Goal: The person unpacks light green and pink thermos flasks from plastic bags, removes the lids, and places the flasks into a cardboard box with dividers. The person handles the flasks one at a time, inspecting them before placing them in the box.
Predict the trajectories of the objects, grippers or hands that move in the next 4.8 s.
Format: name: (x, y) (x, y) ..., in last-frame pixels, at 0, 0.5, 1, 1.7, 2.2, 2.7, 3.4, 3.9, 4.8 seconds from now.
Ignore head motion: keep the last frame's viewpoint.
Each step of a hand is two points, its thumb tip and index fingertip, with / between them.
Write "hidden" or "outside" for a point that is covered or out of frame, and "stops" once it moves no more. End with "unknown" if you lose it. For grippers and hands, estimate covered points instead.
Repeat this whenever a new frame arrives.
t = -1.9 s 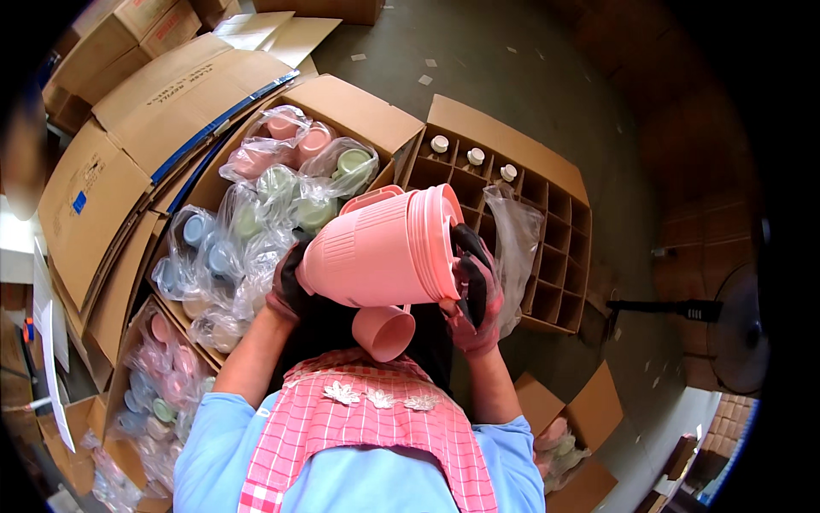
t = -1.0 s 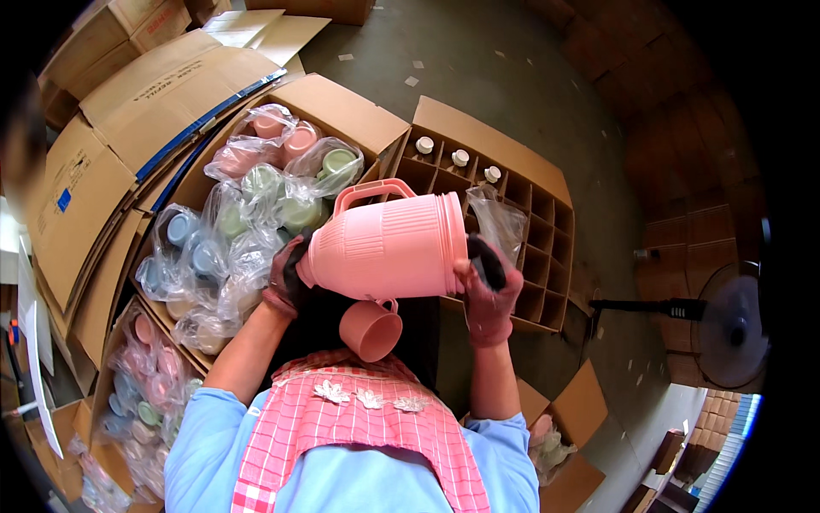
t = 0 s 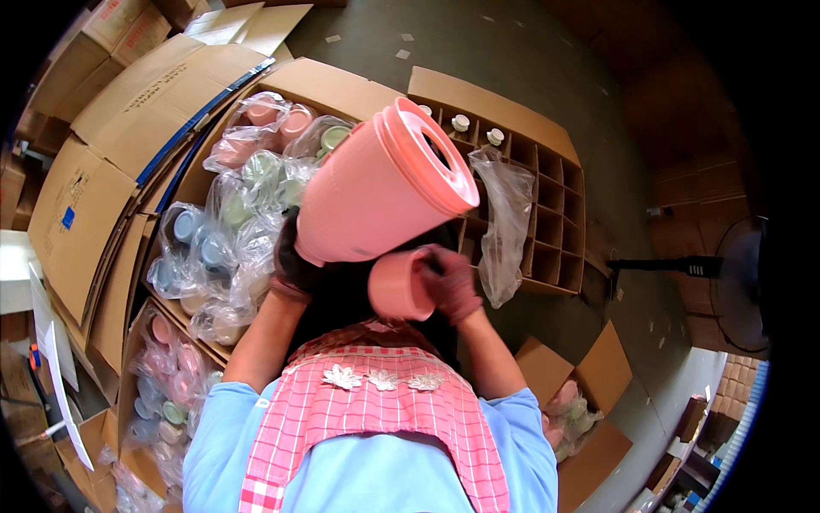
pink thermos flask: (378, 190) (436, 224) (436, 253) (409, 259) (408, 280) (416, 261) (415, 258) (414, 260) (414, 271)
pink cup lid with handle: (401, 286) (390, 322) stops
pink flask base ring: (432, 151) (517, 212) (475, 214) (423, 214) (454, 224) (429, 214) (433, 215) (435, 217) (444, 216)
left hand: (295, 232)/(319, 206) (364, 238)/(376, 215) (381, 257)/(387, 221) (382, 213)/(400, 194) (437, 239)/(438, 210) (409, 229)/(417, 206) (416, 227)/(421, 207) (418, 236)/(428, 212) (452, 208)/(439, 136)
right hand: (415, 274)/(415, 259) (541, 271)/(542, 225) (521, 256)/(502, 217) (487, 234)/(469, 203) (504, 220)/(470, 187) (505, 241)/(479, 196) (496, 236)/(468, 199) (494, 229)/(464, 198) (508, 213)/(472, 184)

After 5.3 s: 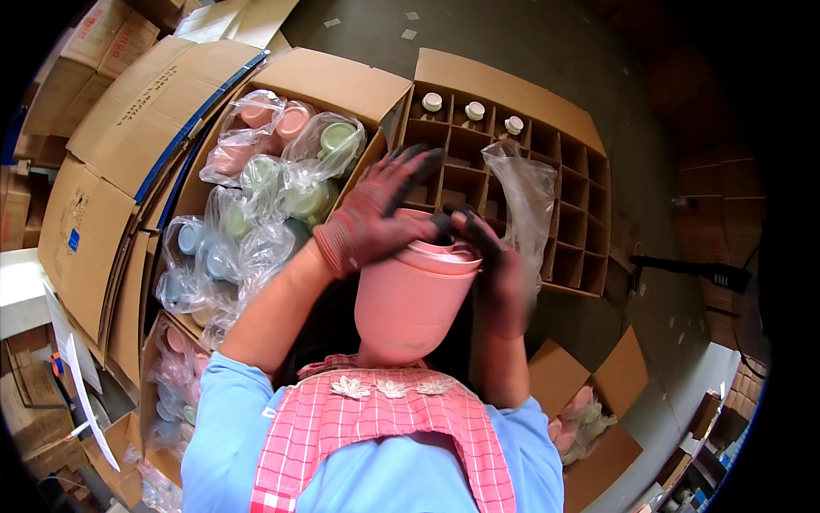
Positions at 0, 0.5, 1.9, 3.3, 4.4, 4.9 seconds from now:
pink thermos flask: (410, 295) (410, 334) (421, 338) (421, 316) (421, 297) (419, 287)
pink flask base ring: (437, 249) (414, 345) (431, 351) (449, 303) (438, 255) (433, 238)
clear plastic bag: (525, 205) (525, 205) (525, 205) (525, 205) (520, 219) (440, 134)
left hand: (441, 230)/(443, 157) (449, 278)/(472, 279) (439, 279)/(460, 265) (400, 252)/(410, 236) (368, 262)/(376, 250) (413, 144)/(415, 133)
right hand: (504, 256)/(460, 212) (451, 380)/(427, 358) (458, 372)/(443, 355) (464, 326)/(451, 307) (546, 201)/(556, 201) (438, 208)/(435, 199)

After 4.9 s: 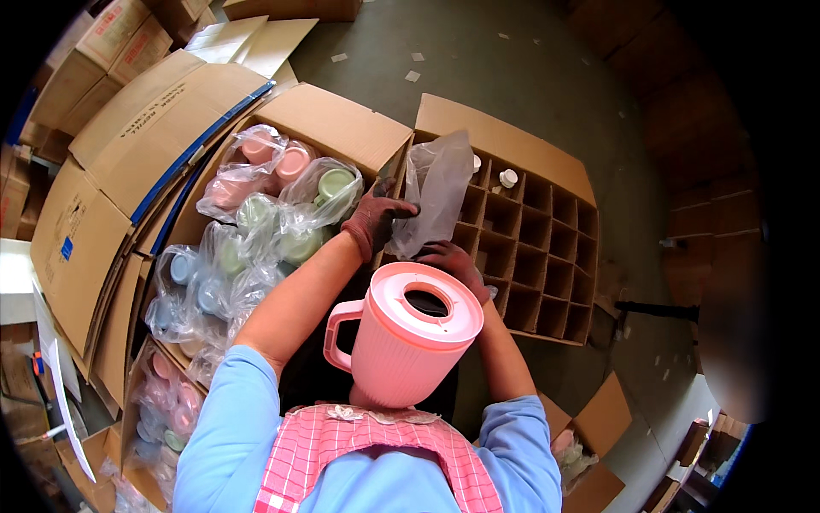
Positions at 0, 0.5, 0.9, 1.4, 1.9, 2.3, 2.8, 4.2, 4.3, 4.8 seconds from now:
pink thermos flask: (410, 344) (410, 344) (410, 344) (401, 311) (335, 256) (275, 233) (189, 238) (197, 233) stops
pink cup lid with handle: hidden (380, 405) (380, 405) (382, 366) (384, 331) (342, 281) (190, 212) (252, 209) (278, 233) (261, 246)
pink flask base ring: (425, 304) (425, 304) (425, 304) (419, 256) hidden hidden hidden hidden hidden hidden
clear plastic bag: (433, 192) (429, 245) (400, 321) (373, 328) (314, 269) (249, 248) (178, 255) (172, 211) stops
left hand: (407, 202)/(409, 189) (356, 235)/(360, 212) (305, 348)/(318, 330) (340, 318)/(335, 298) (305, 301)/(318, 280) (289, 285)/(281, 259) (208, 240)/(199, 226) (243, 245)/(241, 230) (259, 261)/(256, 245) (221, 236)/(211, 229)
right hand: (427, 266)/(424, 257) (486, 249)/(473, 243) (466, 391)/(459, 377) (442, 406)/(443, 395) (371, 387)/(363, 376) (319, 325)/(317, 313) (238, 312)/(243, 308) (302, 218)/(306, 186) (301, 217)/(300, 198) (284, 252)/(283, 247)

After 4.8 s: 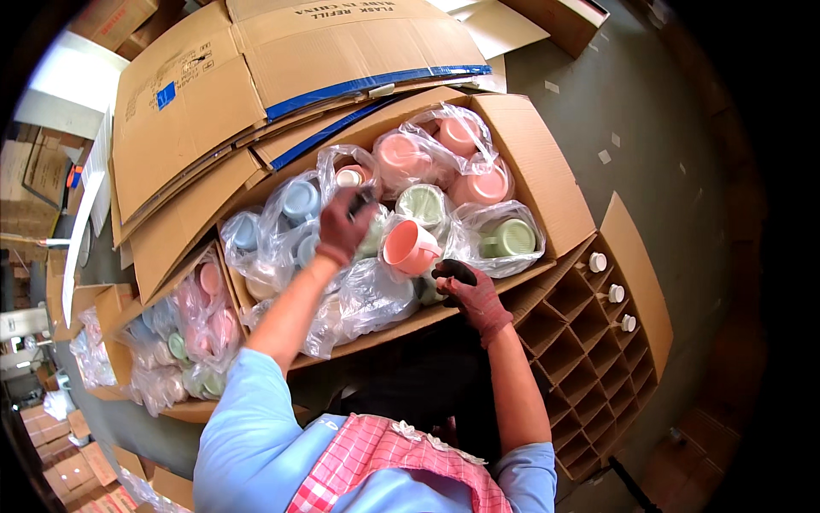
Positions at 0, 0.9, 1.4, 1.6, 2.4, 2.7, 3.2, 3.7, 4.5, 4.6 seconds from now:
pink cup lid with handle: (411, 248) (411, 248) (408, 220) (397, 228) (364, 153) (348, 179) stops
pink thermos flask: (404, 160) (404, 160) (404, 160) (404, 160) (404, 160) (410, 166) (603, 455) (501, 471) (507, 465) (507, 464)
clear plastic bag: (407, 160) (407, 160) (407, 160) (407, 160) (407, 160) (412, 164) (578, 470) (488, 456) (591, 379) (578, 389)
pink flask base ring: hidden hidden hidden hidden hidden hidden hidden (524, 482) (557, 426) (555, 425)
left hand: (375, 208)/(367, 192) (357, 161)/(348, 166) (381, 223)/(372, 171) (412, 270)/(394, 194) (385, 167)/(384, 138) (376, 151)/(377, 148) (302, 495)/(417, 446) (439, 455)/(475, 427) (505, 455)/(540, 385) (504, 454)/(540, 386)
right hand: (440, 282)/(437, 269) (452, 258)/(453, 236) (419, 241)/(419, 241) (412, 231)/(404, 240) (483, 286)/(476, 278) (499, 295)/(492, 285) (533, 268)/(507, 248) (578, 414)/(572, 388) (574, 420)/(582, 417) (555, 424)/(562, 422)

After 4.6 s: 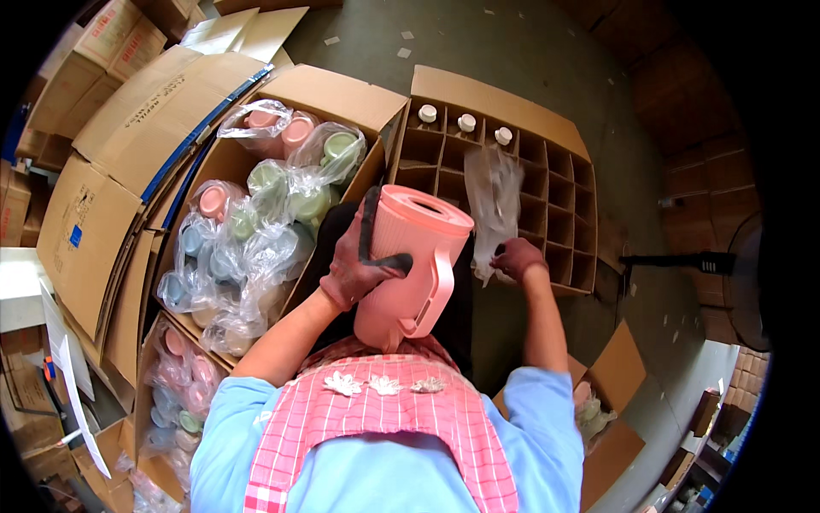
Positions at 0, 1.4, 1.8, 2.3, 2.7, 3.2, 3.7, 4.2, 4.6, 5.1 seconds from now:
pink thermos flask: (410, 267) (463, 280) (447, 254) (438, 242) (381, 227) (379, 218) (374, 207) (328, 177) (336, 171) (322, 168)
pink cup lid with handle: hidden (394, 320) (304, 285) (240, 302) stops
pink flask base ring: (427, 209) (520, 251) (512, 239) (505, 232) (463, 205) (459, 202) (450, 194) (438, 191) stops
silver glass flask liner with white stopper: (502, 137) (502, 137) (502, 137) (502, 137) (502, 137) (502, 137) (502, 137) (502, 137) (495, 145) (522, 119)
left hand: (411, 267)/(377, 192) (391, 379)/(392, 292) (277, 274)/(297, 259) (311, 303)/(259, 233) (335, 265)/(304, 220) (300, 260)/(278, 212) (315, 239)/(286, 194) (247, 197)/(263, 177) (254, 189)/(277, 170) (251, 187)/(262, 171)
right hand: (496, 244)/(505, 239) (537, 250)/(531, 252) (518, 247)/(518, 237) (514, 222)/(504, 218) (532, 214)/(494, 191) (550, 208)/(505, 201) (445, 193)/(449, 183) (442, 201)/(444, 188) (488, 147)/(503, 134) (536, 133)/(547, 91)

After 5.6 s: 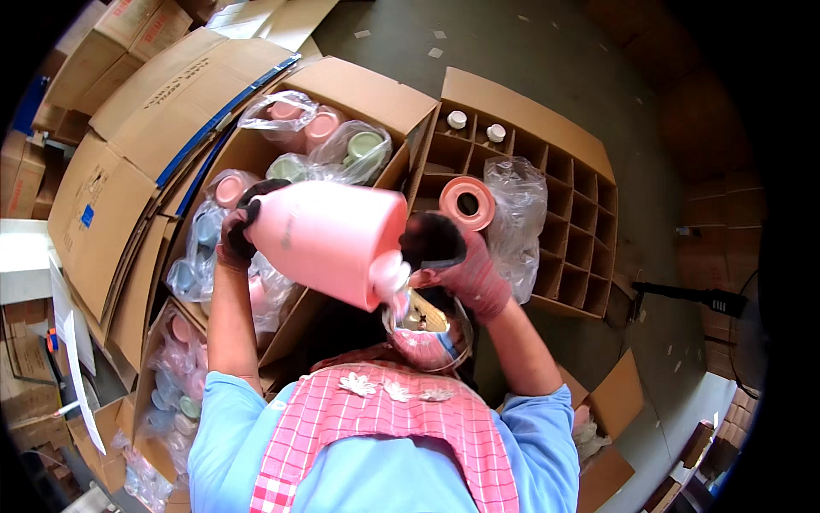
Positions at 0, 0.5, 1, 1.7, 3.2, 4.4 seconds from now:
pink thermos flask: (328, 237) (323, 299) (320, 275) (333, 276) (369, 264) (433, 297)
pink flask base ring: (468, 204) (468, 204) (468, 204) (468, 204) (467, 205) (511, 204)
silver glass flask liner with white stopper: (423, 321) (412, 332) (391, 281) (385, 283) (400, 255) (436, 273)
left hand: (239, 204)/(278, 186) (254, 271)/(276, 236) (245, 247)/(273, 229) (247, 256)/(284, 240) (287, 280)/(313, 262) (406, 305)/(416, 252)
right hand: (414, 283)/(415, 223) (465, 308)/(472, 293) (394, 337)/(412, 284) (393, 277)/(397, 281) (458, 230)/(466, 206) (534, 248)/(531, 218)

